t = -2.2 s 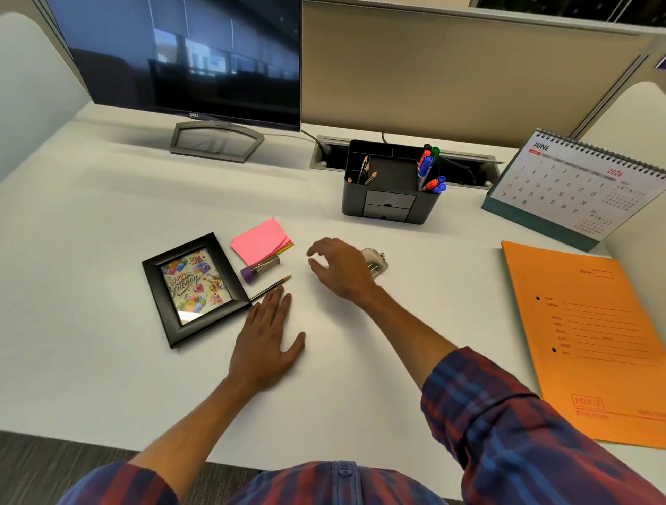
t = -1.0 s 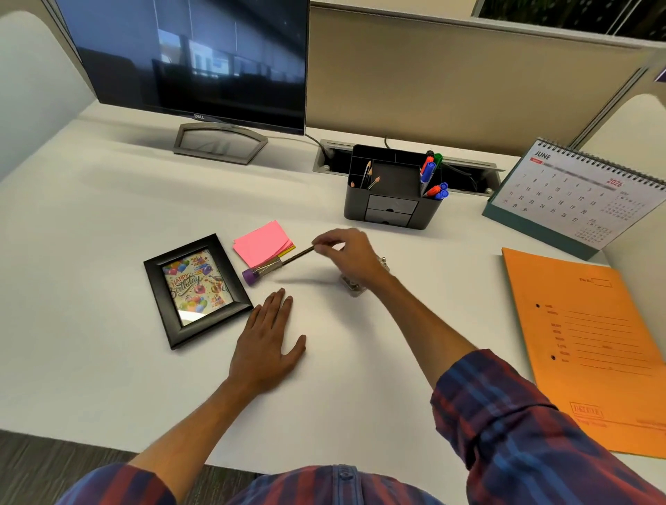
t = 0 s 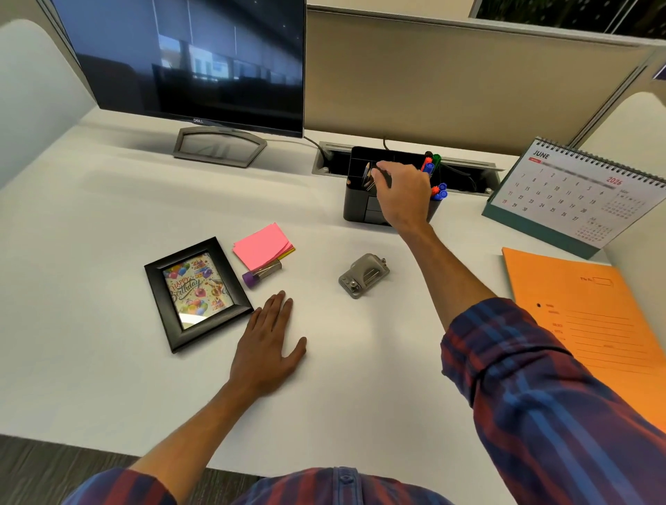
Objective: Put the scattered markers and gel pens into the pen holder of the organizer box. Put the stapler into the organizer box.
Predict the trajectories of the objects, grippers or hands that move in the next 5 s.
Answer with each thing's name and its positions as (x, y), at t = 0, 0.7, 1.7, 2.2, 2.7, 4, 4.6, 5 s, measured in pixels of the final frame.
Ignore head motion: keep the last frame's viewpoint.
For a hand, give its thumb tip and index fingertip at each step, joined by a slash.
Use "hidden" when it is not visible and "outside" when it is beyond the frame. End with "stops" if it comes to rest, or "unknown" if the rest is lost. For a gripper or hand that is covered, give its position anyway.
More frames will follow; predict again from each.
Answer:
grey metal stapler: (364, 275) (364, 275) (377, 248) (410, 162) (425, 129) (409, 141) (411, 150) (408, 157)
right hand: (378, 166)/(381, 159) (370, 254)/(370, 250) (374, 245)/(390, 218) (396, 175)/(407, 146) (416, 144)/(426, 112) (415, 147)/(415, 130) (413, 164)/(417, 139) (415, 160)/(416, 156)

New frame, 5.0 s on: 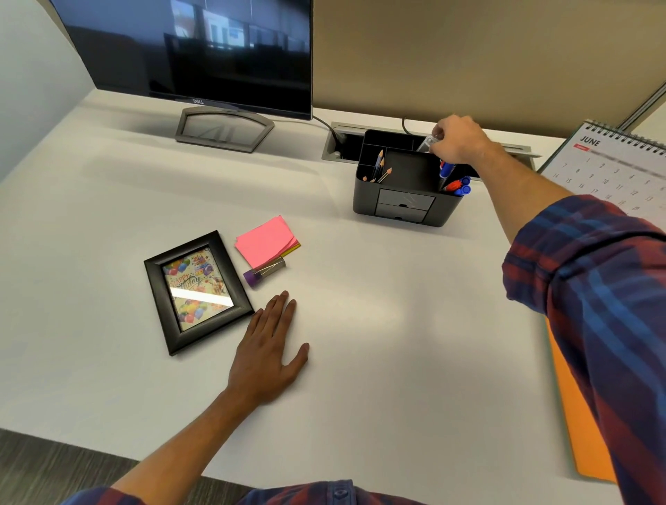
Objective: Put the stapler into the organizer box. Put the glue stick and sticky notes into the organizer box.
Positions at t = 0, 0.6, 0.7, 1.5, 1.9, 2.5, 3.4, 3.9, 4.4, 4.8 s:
glue stick with purple cap: (264, 272) (264, 272) (264, 272) (264, 272) (264, 272) (264, 272) (266, 236) (359, 153) (381, 142) (368, 157)
right hand: (437, 147)/(438, 141) (392, 170)/(398, 152) (391, 191)/(396, 173) (424, 185)/(417, 184) (392, 188)/(391, 186) (289, 252)/(289, 232) (262, 249)/(257, 212) (343, 161)/(358, 146) (377, 146)/(384, 129) (368, 144)/(376, 150)

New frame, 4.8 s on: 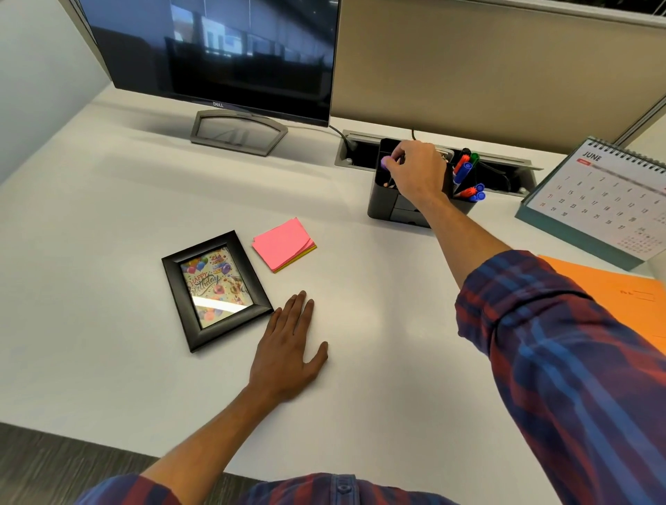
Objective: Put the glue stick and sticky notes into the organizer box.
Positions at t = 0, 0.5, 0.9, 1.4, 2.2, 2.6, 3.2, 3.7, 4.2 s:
pink sticky note pad: (281, 243) (281, 243) (279, 243) (289, 243) (376, 139) (413, 129) (406, 148) stops
right hand: (387, 152)/(394, 157) (335, 207)/(338, 202) (293, 239)/(306, 237) (301, 243)/(313, 235) (396, 135)/(395, 130) (430, 121)/(429, 114) (416, 128)/(409, 122) (330, 215)/(330, 206) (297, 247)/(315, 242)

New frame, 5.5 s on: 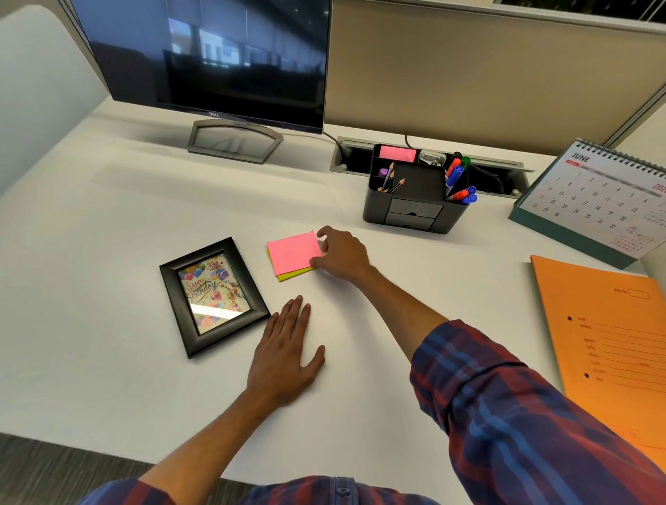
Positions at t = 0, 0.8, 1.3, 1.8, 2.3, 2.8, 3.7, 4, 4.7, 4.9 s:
pink sticky note pad: (295, 252) (292, 247) (296, 226) (383, 125) (402, 143) (397, 150) stops
yellow sticky note pad: (295, 273) (295, 273) (295, 273) (295, 273) (295, 273) (295, 273) (291, 261) (289, 262) (310, 220) (345, 170)
right hand: (311, 261)/(319, 236) (299, 251)/(303, 244) (314, 219)/(313, 216) (407, 117)/(399, 111) (419, 131)/(411, 126) (404, 133)/(398, 123) (299, 264)/(321, 253) (298, 266)/(317, 254) (325, 223)/(325, 206) (364, 165)/(358, 157)

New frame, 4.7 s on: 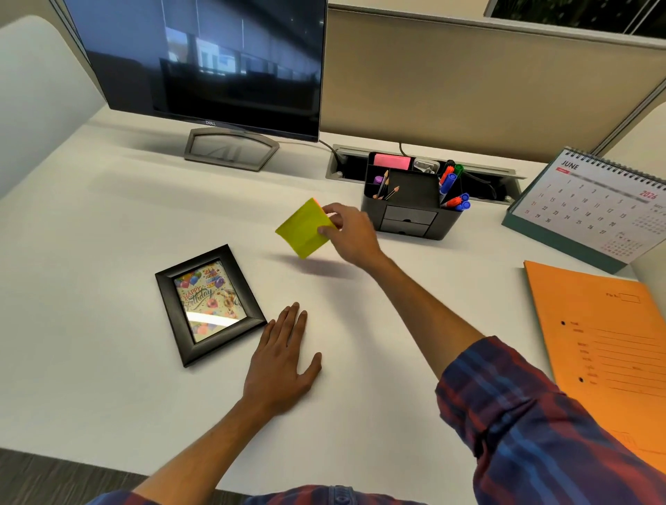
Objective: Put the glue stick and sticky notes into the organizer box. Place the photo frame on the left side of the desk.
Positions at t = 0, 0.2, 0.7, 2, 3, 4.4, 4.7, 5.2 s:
yellow sticky note pad: (306, 228) (339, 179) (392, 144) (388, 161) stops
black photo frame with birthday card: (209, 301) (209, 301) (209, 301) (209, 301) (208, 302) (235, 262) (249, 260) (249, 235)
left hand: (317, 353)/(303, 310) (317, 353)/(303, 311) (317, 352)/(304, 309) (318, 352)/(304, 311) (207, 345)/(184, 330) (227, 303)/(218, 276) (238, 300)/(233, 270) (242, 270)/(236, 244)
right hand: (321, 230)/(321, 213) (359, 174)/(353, 165) (414, 131)/(406, 126) (378, 179)/(372, 172) (263, 309)/(270, 305) (282, 292)/(289, 278) (288, 286)/(297, 273) (282, 259)/(296, 246)

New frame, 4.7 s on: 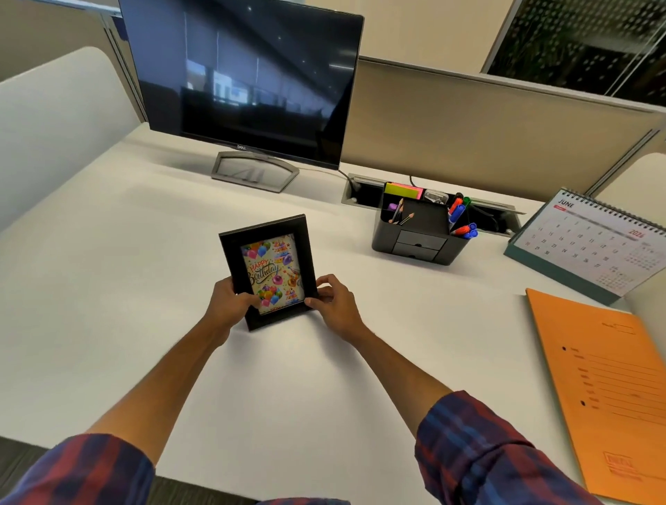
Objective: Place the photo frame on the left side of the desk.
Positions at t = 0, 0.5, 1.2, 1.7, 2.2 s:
black photo frame with birthday card: (273, 273) (273, 249) (254, 212) (249, 198) (248, 195)
left hand: (261, 309)/(258, 281) (265, 281)/(261, 258) (248, 241)/(245, 220) (242, 225)/(239, 205) (238, 230)/(225, 211)
right hand: (308, 299)/(316, 288) (303, 274)/(315, 262) (270, 270)/(285, 242) (271, 272)/(282, 241) (278, 274)/(287, 245)

